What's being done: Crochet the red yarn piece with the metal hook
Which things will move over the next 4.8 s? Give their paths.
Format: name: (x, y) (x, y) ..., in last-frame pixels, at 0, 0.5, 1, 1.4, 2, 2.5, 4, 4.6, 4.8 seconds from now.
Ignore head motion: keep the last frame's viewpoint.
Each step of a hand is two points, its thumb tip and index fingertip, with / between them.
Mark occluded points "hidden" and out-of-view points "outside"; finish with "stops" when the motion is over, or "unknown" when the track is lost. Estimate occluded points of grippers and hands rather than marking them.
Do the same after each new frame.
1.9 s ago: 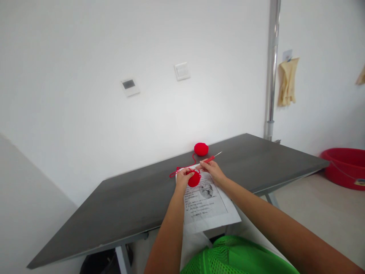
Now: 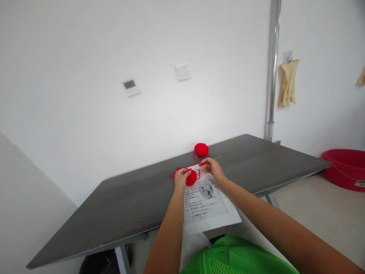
metal crochet hook with red handle: (206, 163) (206, 164) (207, 168) (208, 167) (209, 166) (208, 167) (204, 169) (203, 171) (201, 173)
left hand: (192, 171)/(190, 171) (195, 172)/(188, 163) (197, 175)/(189, 162) (194, 173)/(189, 163) (193, 174)/(189, 164) (192, 174)/(189, 163) (191, 170)/(186, 165) stops
right hand: (206, 159)/(203, 163) (201, 162)/(201, 167) (196, 171)/(196, 172) (197, 169)/(197, 170) (198, 168)/(198, 170) (198, 169)/(197, 171) (195, 170)/(192, 170) stops

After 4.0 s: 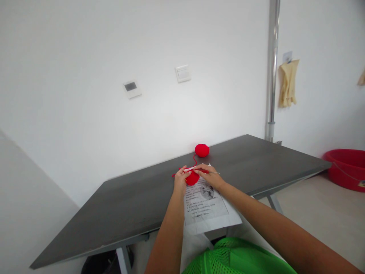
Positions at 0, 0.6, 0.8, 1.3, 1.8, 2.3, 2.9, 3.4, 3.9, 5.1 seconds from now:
red crocheted piece: (192, 178) (192, 178) (191, 178) (191, 179) (191, 178) (192, 179) (197, 169) (198, 177) (198, 184) (198, 178)
metal crochet hook with red handle: (204, 170) (204, 172) (202, 174) (203, 173) (201, 174) (201, 174) (213, 165) (212, 166) (208, 169) (207, 170)
left hand: (191, 171)/(187, 166) (191, 170)/(187, 167) (191, 171)/(187, 167) (191, 171)/(187, 167) (191, 171)/(186, 165) (190, 171)/(180, 162) (178, 168)/(179, 168) (179, 166)/(182, 165) (173, 165)/(182, 162) (190, 168)/(192, 174)
right hand: (196, 171)/(193, 171) (196, 172)/(192, 171) (195, 173)/(191, 171) (195, 172)/(192, 172) (195, 173)/(191, 172) (195, 173)/(192, 172) (203, 161)/(203, 164) (200, 166)/(202, 168) (197, 172)/(198, 174) (199, 168)/(199, 172)

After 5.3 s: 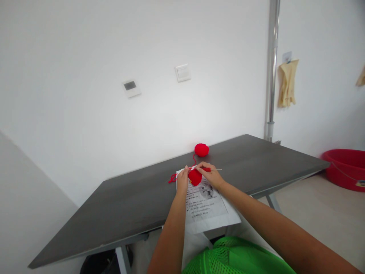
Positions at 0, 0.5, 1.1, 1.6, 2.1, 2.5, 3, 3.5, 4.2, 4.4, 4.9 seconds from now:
metal crochet hook with red handle: (206, 170) (204, 172) (201, 176) (204, 172) (204, 173) (209, 166) (207, 170) (209, 167) (207, 170) stops
left hand: (189, 166)/(194, 171) (193, 173)/(193, 168) (193, 172)/(192, 168) (189, 172)/(189, 167) (190, 173)/(189, 169) (192, 174)/(192, 171) (193, 175)/(192, 172) (194, 174)/(193, 171) (194, 174)/(193, 172) (193, 173)/(193, 170) (195, 176)/(194, 170)
right hand: (197, 168)/(197, 171) (195, 172)/(192, 171) (193, 174)/(190, 173) (196, 171)/(194, 173) (196, 172)/(194, 175) (199, 167)/(199, 170) (198, 171)/(199, 174) (199, 168)/(199, 169) (196, 172)/(195, 172) stops

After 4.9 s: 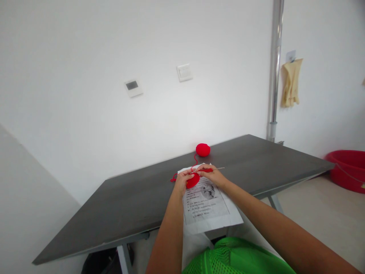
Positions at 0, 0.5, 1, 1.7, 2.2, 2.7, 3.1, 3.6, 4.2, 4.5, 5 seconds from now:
metal crochet hook with red handle: (208, 170) (206, 172) (204, 177) (203, 178) (208, 171) (210, 169) (208, 169) (210, 168) (208, 162) stops
right hand: (197, 173)/(197, 173) (196, 174)/(195, 174) (196, 174)/(194, 175) (195, 176)/(193, 177) (197, 172)/(196, 173) (199, 170)/(199, 172) (197, 172)/(196, 172) (198, 171)/(198, 171) (198, 165)/(200, 168) stops

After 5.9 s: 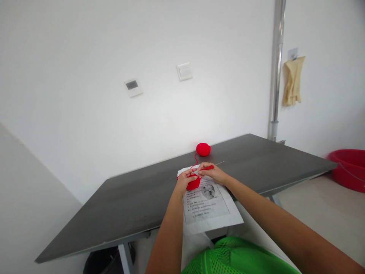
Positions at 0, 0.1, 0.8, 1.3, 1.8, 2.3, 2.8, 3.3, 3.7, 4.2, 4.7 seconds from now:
metal crochet hook with red handle: (209, 167) (208, 167) (208, 167) (211, 164) (210, 165) (209, 168) (205, 172) (205, 173) (204, 176) stops
left hand: (199, 178)/(197, 169) (198, 177)/(197, 169) (197, 176)/(195, 168) (195, 175)/(193, 168) (195, 176)/(194, 168) (194, 177)/(193, 169) (195, 177)/(195, 169) (194, 173)/(191, 167) stops
right hand: (199, 172)/(200, 173) (199, 172)/(199, 171) (198, 171)/(198, 171) (200, 168)/(200, 168) (200, 168)/(201, 170) (198, 171)/(199, 172) (197, 174)/(197, 176) (197, 173)/(194, 173) (196, 175)/(192, 175) stops

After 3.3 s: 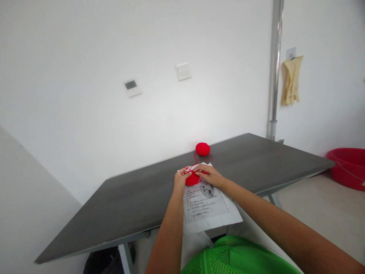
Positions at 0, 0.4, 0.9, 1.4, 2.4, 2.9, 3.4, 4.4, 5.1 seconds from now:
metal crochet hook with red handle: (205, 173) (203, 176) (201, 178) (202, 177) (201, 178) (207, 170) (210, 167) (207, 171) (205, 176)

